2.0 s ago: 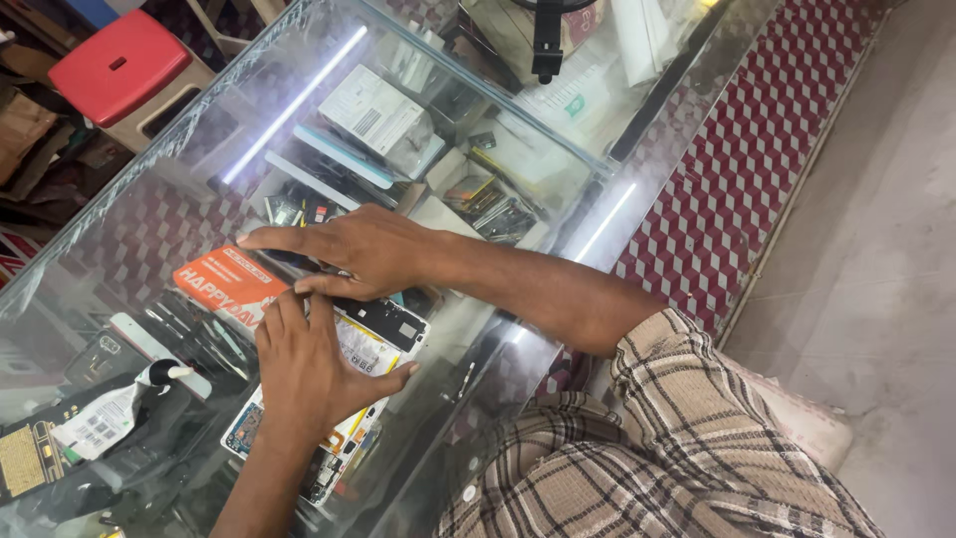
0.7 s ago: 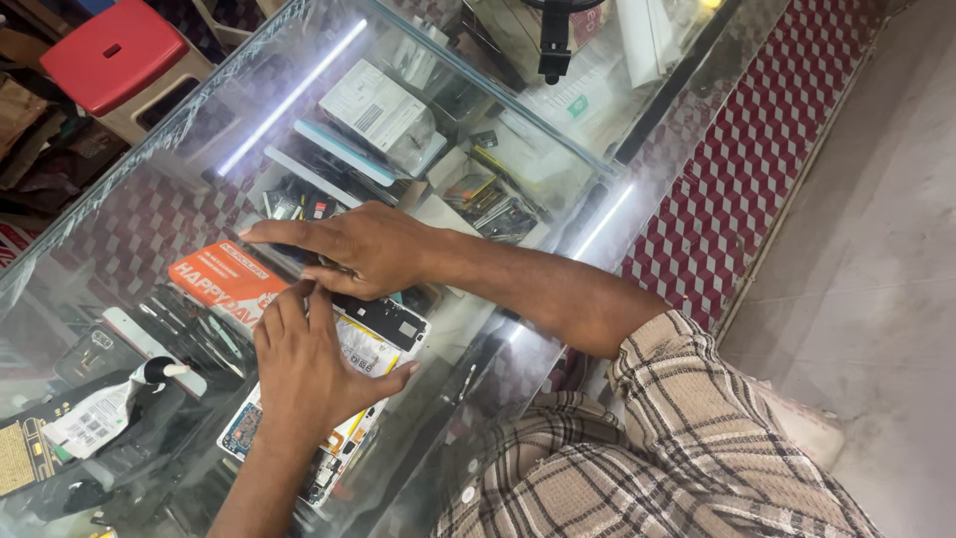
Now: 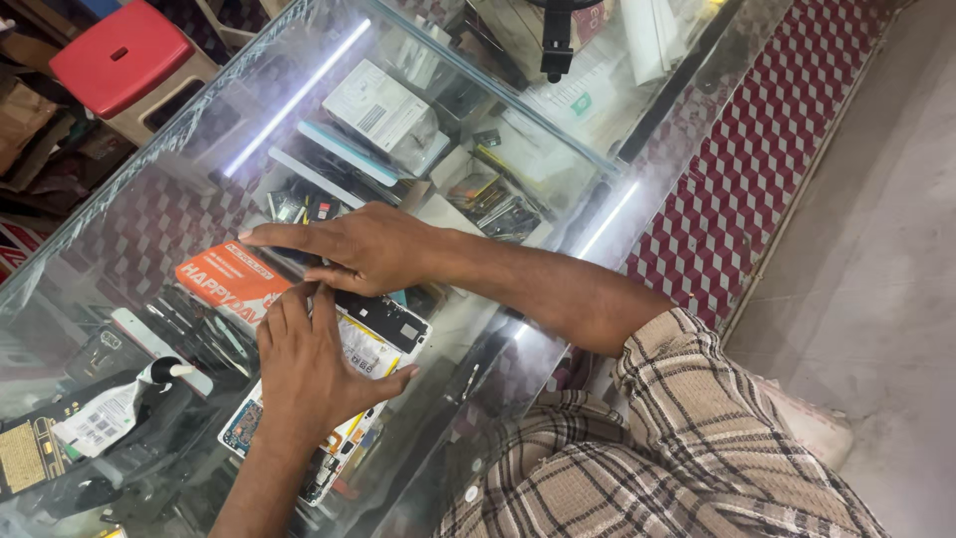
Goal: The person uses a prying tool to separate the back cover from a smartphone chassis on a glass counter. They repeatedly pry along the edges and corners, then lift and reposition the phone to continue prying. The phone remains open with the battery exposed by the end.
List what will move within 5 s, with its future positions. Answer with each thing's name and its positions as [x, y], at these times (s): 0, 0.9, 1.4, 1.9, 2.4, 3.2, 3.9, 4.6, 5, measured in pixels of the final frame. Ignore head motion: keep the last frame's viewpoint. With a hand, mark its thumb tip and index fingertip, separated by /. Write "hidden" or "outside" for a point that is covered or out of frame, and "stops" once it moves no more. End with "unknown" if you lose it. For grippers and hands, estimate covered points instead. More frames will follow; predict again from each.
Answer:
opened white smartphone: [327, 399] [326, 399] [326, 398] [330, 393] [320, 400] [283, 411] [300, 401] stops
thin dark prying tool: [309, 259] [313, 261] [319, 248] [320, 232] [310, 255] [299, 258] [290, 260] [291, 265] [287, 269]
left hand: [407, 371]/[317, 278] [406, 370]/[322, 287] [408, 370]/[322, 277] [407, 371]/[329, 284] [400, 375]/[321, 285] [361, 392]/[284, 305] [361, 348]/[304, 288] [361, 350]/[312, 291] [359, 356]/[305, 296]
right hand: [307, 284]/[256, 228] [320, 293]/[253, 225] [321, 278]/[268, 207] [316, 253]/[273, 198] [303, 267]/[247, 224] [270, 310]/[191, 273] [302, 286]/[228, 230] [297, 295]/[226, 235] [294, 298]/[221, 240]

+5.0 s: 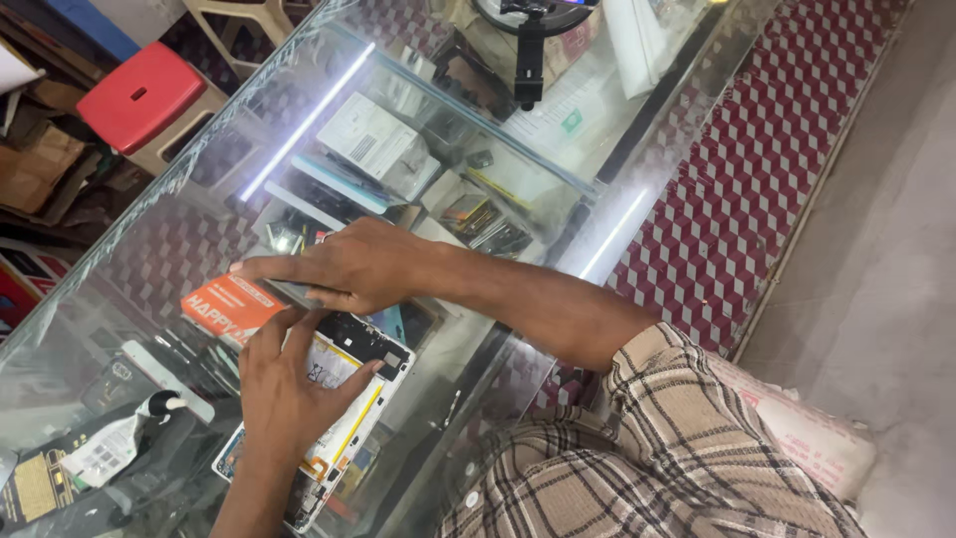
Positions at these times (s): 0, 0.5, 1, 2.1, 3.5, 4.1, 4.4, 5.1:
left hand: [376, 369]/[322, 311] [377, 364]/[315, 310] [368, 351]/[317, 308] [370, 352]/[325, 311] [374, 350]/[325, 299] stops
right hand: [311, 313]/[239, 260] [309, 316]/[238, 269] [306, 311]/[235, 265] [317, 313]/[244, 273] [332, 302]/[253, 260] stops

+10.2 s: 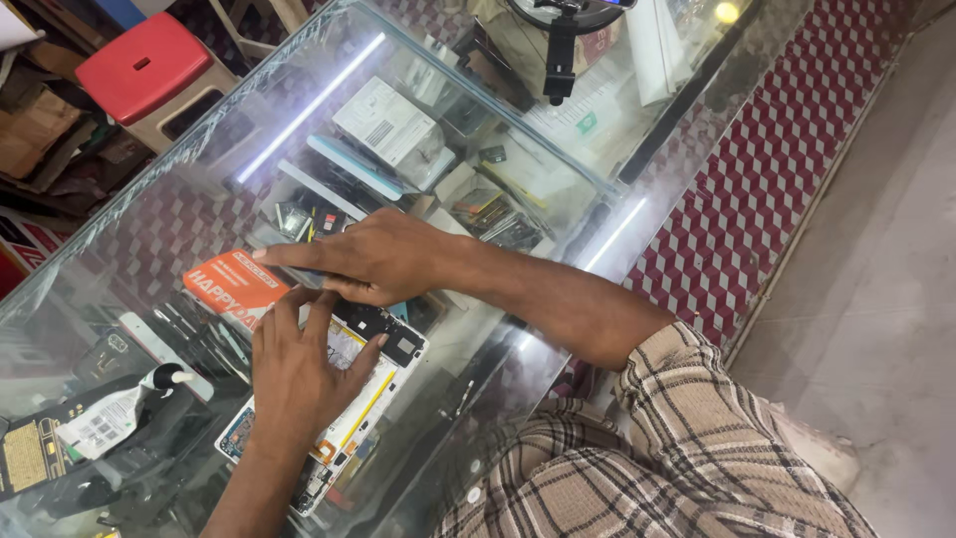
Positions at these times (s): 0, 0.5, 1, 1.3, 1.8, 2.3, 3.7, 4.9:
left hand: [380, 341]/[332, 290] [381, 340]/[334, 290] [384, 343]/[335, 291] [386, 343]/[336, 291] [389, 343]/[339, 291] [388, 345]/[339, 293] [377, 350]/[327, 302] [374, 352]/[321, 308]
right hand: [331, 297]/[263, 247] [330, 286]/[268, 246] [332, 287]/[271, 247] [332, 290]/[271, 249] [337, 291]/[275, 249] [339, 292]/[274, 251] [329, 309]/[265, 265] [323, 313]/[255, 272]

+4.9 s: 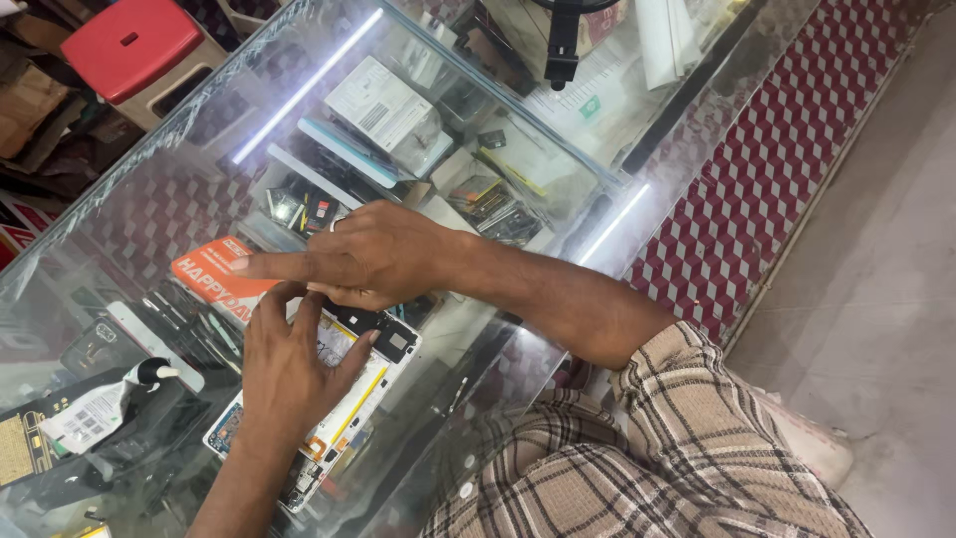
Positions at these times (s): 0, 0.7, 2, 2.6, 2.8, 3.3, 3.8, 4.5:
opened white smartphone: [315, 399] [317, 390] [328, 373] [325, 383] [324, 388] [321, 394] stops
thin dark prying tool: hidden [317, 272] [337, 239] [335, 258] [333, 267] hidden hidden hidden
left hand: [371, 338]/[318, 293] [374, 330]/[321, 279] [379, 308]/[337, 264] [377, 318]/[334, 273] [376, 321]/[333, 278] [374, 329]/[329, 285] [371, 329]/[327, 284] [377, 326]/[323, 292]
right hand: [319, 299]/[247, 259] [318, 285]/[253, 243] [335, 253]/[278, 214] [339, 270]/[267, 228] [340, 283]/[269, 239] [334, 296]/[270, 261] [334, 298]/[268, 258] [318, 301]/[245, 260]

